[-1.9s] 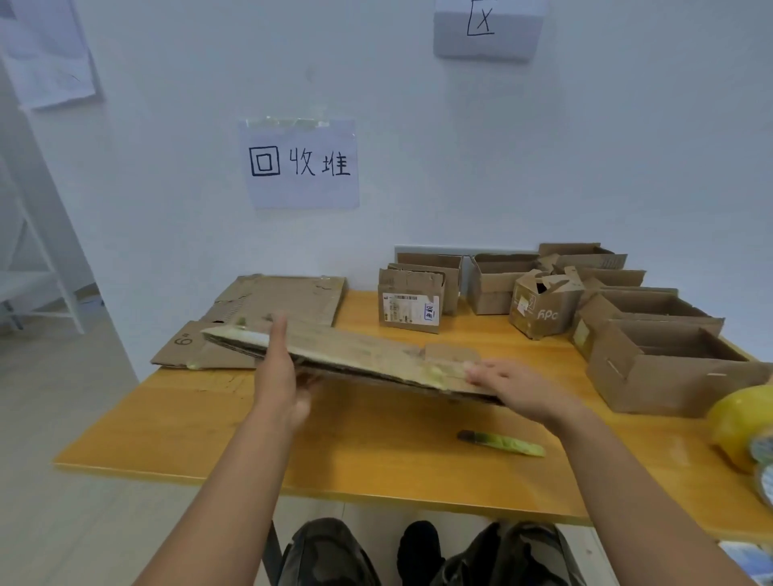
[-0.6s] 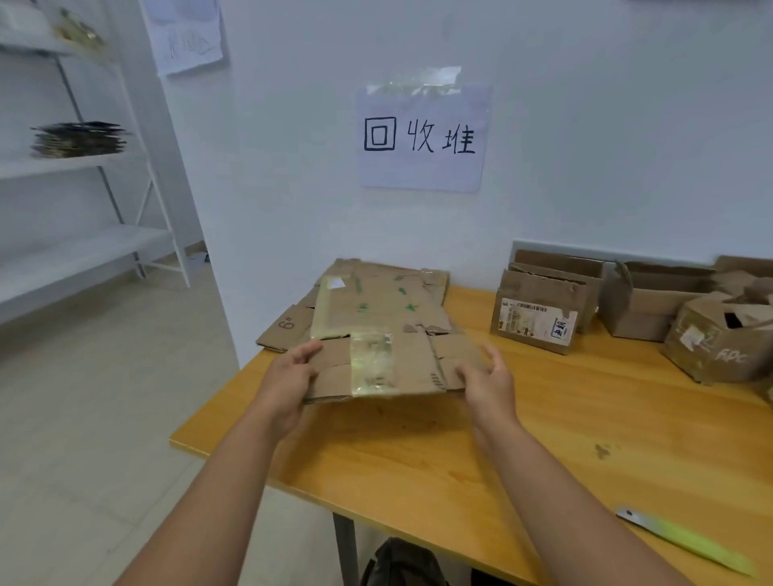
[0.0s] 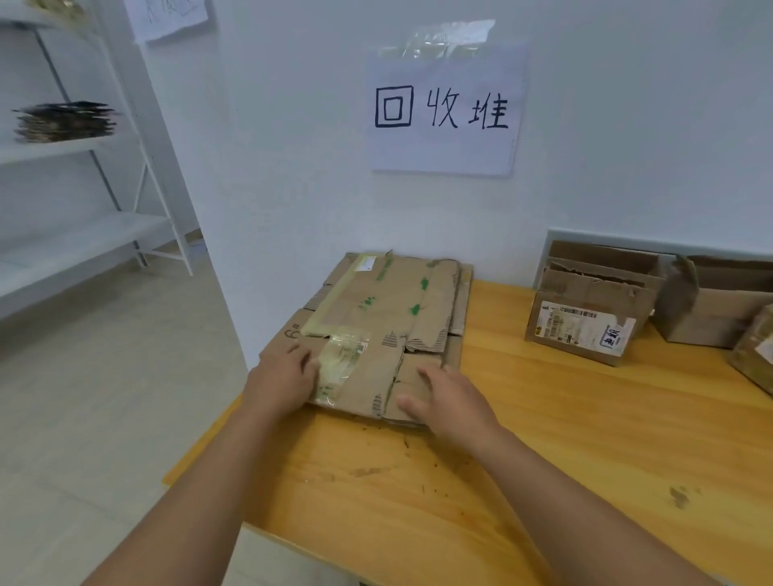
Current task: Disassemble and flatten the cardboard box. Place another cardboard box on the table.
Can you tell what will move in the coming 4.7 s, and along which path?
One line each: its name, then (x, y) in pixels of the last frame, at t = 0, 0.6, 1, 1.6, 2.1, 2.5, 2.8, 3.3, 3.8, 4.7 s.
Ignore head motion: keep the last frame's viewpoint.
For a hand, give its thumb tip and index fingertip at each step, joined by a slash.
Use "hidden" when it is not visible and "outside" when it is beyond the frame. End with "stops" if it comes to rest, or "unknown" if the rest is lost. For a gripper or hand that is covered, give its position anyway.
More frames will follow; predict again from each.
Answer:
flattened cardboard box with green print: (372, 326) (375, 334) (378, 341) (374, 347) (370, 331) (351, 320) stops
small cardboard box with white lettering: (756, 350) (756, 350) (756, 350) (756, 350) (756, 350) (756, 350) (756, 350) (756, 350) (756, 350) (721, 364)
left hand: (315, 354)/(310, 354) (365, 343)/(364, 326) (368, 340)/(365, 330) (391, 334)/(372, 311) (409, 324)/(391, 307) (540, 361)/(528, 324) (607, 378)/(594, 338) (635, 411)/(608, 385) outside/(763, 326) outside/(752, 317)
right hand: (399, 394)/(417, 373) (378, 359)/(386, 341) (387, 331)/(402, 313) (393, 311)/(415, 304) (465, 348)/(469, 317) (607, 387)/(610, 344) (658, 417)/(664, 381) (669, 423)/(668, 397) outside outside

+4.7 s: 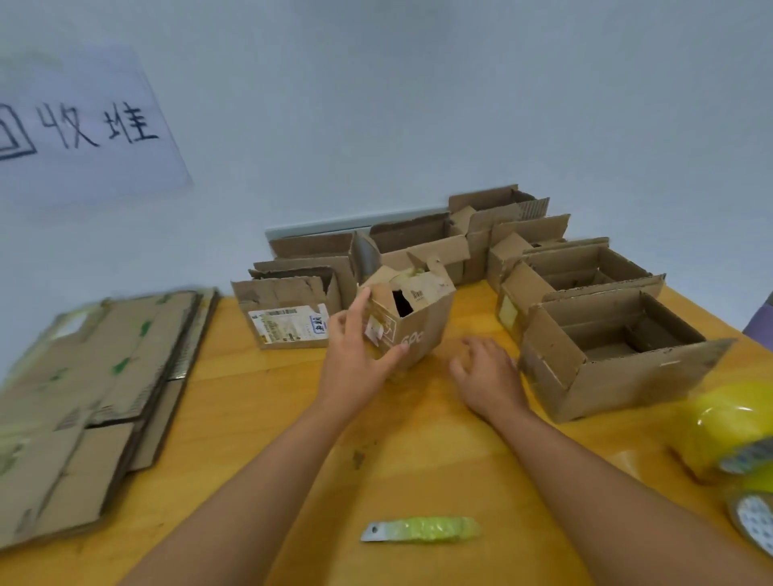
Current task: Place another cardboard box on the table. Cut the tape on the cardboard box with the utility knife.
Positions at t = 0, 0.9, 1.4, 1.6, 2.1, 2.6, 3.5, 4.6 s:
small cardboard box with white lettering: (408, 314) (282, 435) (272, 404) (281, 398) (247, 378) (291, 400) (292, 394) (303, 406)
yellow-green utility knife: (419, 529) (419, 529) (419, 529) (419, 529) (419, 529) (419, 521) (280, 377) (293, 355)
left hand: (407, 343)/(367, 283) (236, 498)/(186, 404) (172, 421)/(178, 410) (174, 447)/(177, 411) (216, 422)/(198, 380) (278, 464)/(265, 420) (222, 390)/(221, 370) (283, 441)/(248, 362)
right hand: (453, 357)/(462, 339) (270, 429)/(281, 372) (273, 416)/(283, 371) (296, 381)/(301, 387) (317, 411)/(328, 398) (406, 556)/(408, 506) (287, 372)/(251, 367) (268, 361)/(264, 343)

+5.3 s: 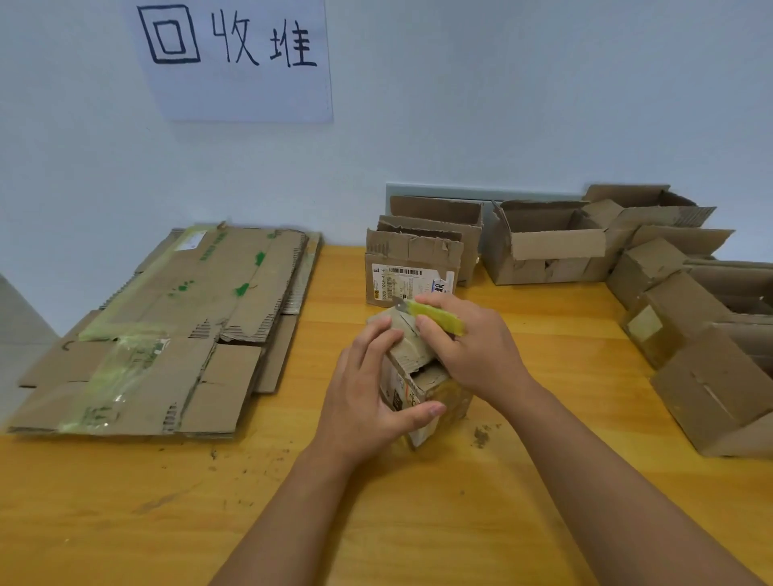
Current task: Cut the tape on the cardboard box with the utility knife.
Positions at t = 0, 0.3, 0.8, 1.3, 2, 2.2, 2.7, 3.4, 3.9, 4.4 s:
yellow-green utility knife: (432, 315) (428, 314) (428, 318) (447, 336) (481, 353) (507, 357) (465, 348) (499, 372) (496, 356) (497, 355)
left hand: (444, 402)/(402, 327) (443, 398)/(403, 327) (441, 393)/(403, 329) (445, 392)/(405, 333) (449, 393)/(405, 334) (451, 393)/(405, 335) (449, 391)/(405, 336) (450, 391)/(403, 333) (458, 397)/(414, 344) (446, 369)/(430, 343)
right hand: (423, 315)/(412, 297) (421, 315)/(410, 298) (418, 316)/(408, 306) (436, 340)/(426, 336) (475, 359)/(459, 357) (495, 366)/(482, 368) (454, 350)/(438, 331) (493, 380)/(478, 375) (479, 345)/(466, 305) (480, 345)/(467, 307)

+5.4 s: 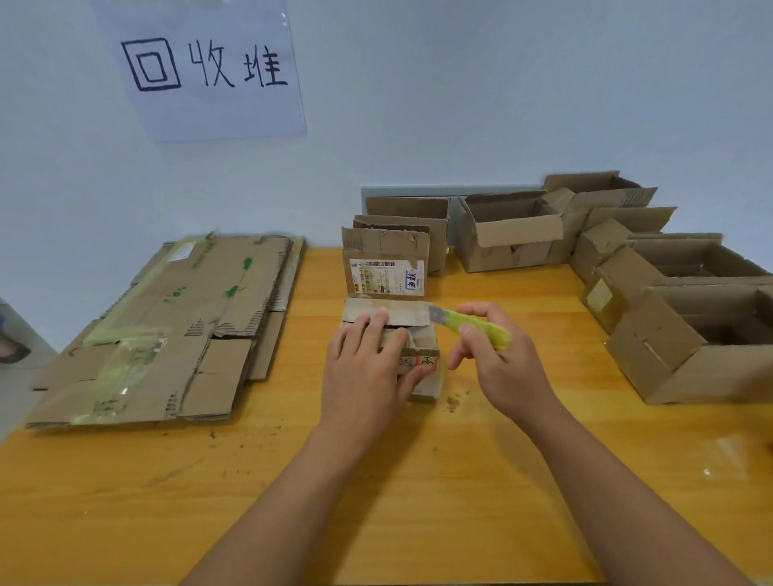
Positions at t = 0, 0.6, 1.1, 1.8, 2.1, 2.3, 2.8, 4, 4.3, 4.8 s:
small cardboard box with white lettering: (393, 349) (392, 347) (392, 347) (400, 346) (401, 354) (403, 353) (405, 351) (409, 349) (410, 351) (392, 350)
yellow-green utility knife: (471, 325) (447, 345) (490, 307) (490, 306) (500, 302) (491, 304) (474, 307) (465, 300) (484, 299) (495, 295)
left hand: (426, 364)/(396, 341) (424, 359)/(396, 338) (426, 363)/(398, 336) (417, 318)/(415, 291) (416, 320)/(415, 297) (421, 328)/(414, 303) (418, 319)/(422, 303) (424, 321)/(430, 308) (423, 324)/(431, 311) (411, 347)/(429, 335)
right hand: (460, 322)/(451, 316) (436, 346)/(430, 326) (482, 304)/(468, 296) (482, 305)/(482, 301) (493, 295)/(494, 298) (480, 304)/(481, 294) (473, 303)/(473, 299) (462, 296)/(461, 281) (486, 293)/(491, 283) (491, 297)/(487, 284)

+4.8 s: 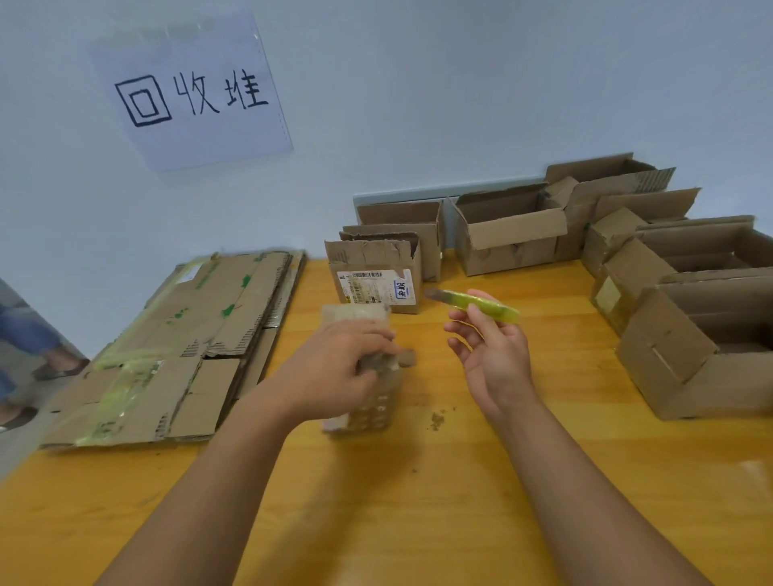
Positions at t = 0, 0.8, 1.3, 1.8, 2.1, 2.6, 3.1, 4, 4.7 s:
small cardboard box with white lettering: (361, 369) (358, 348) (360, 360) (360, 358) (361, 356) (361, 357) (358, 355) stops
yellow-green utility knife: (473, 304) (442, 320) (438, 330) (438, 339) (433, 340) (438, 354) (429, 336) (426, 355) (414, 339)
left hand: (379, 365)/(403, 351) (379, 348)/(376, 303) (391, 356)/(378, 322) (389, 356)/(375, 318) (388, 350)/(374, 316) (390, 349)/(376, 313) (376, 353)/(373, 321) (380, 354)/(371, 320) (361, 331)/(357, 288)
right hand: (469, 307)/(464, 294) (437, 321)/(432, 303) (433, 331)/(427, 317) (431, 339)/(427, 330) (421, 341)/(422, 329) (429, 349)/(422, 347) (420, 337)/(419, 323) (418, 351)/(416, 344) (410, 338)/(406, 321)

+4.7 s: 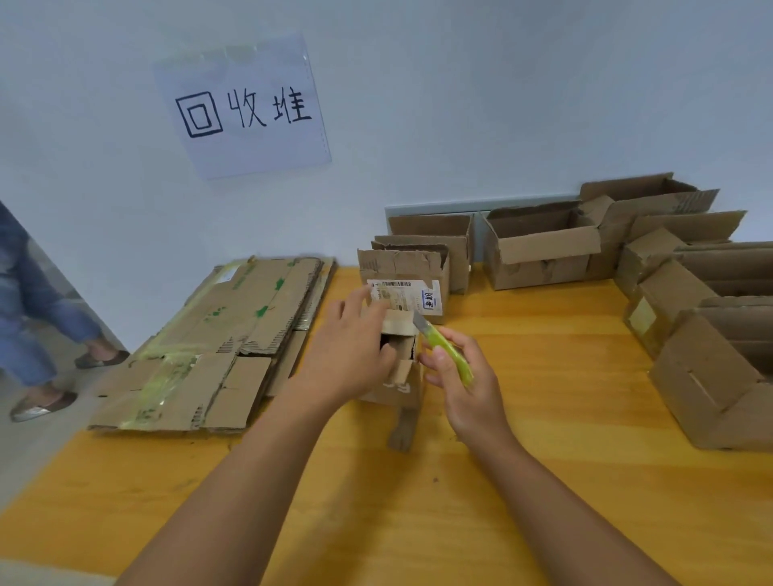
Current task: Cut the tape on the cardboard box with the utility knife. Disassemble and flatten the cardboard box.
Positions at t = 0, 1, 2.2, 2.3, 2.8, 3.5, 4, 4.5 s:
small cardboard box with white lettering: (382, 360) (388, 373) (386, 373) (387, 370) (377, 360) (374, 387) (372, 387) (371, 380)
yellow-green utility knife: (443, 348) (463, 339) (492, 320) (504, 318) (459, 385) (449, 434) stops
left hand: (390, 339)/(388, 296) (397, 336)/(409, 307) (396, 330)/(405, 312) (391, 329)/(398, 310) (375, 329)/(374, 328) (339, 362)/(316, 318) (329, 354)/(328, 345) (311, 337)/(317, 333)
right hand: (438, 348)/(434, 331) (460, 337)/(450, 337) (489, 318)/(481, 315) (504, 313)/(497, 306) (465, 397)/(460, 358) (393, 355)/(397, 313) (392, 338)/(393, 322) (396, 323)/(398, 328)

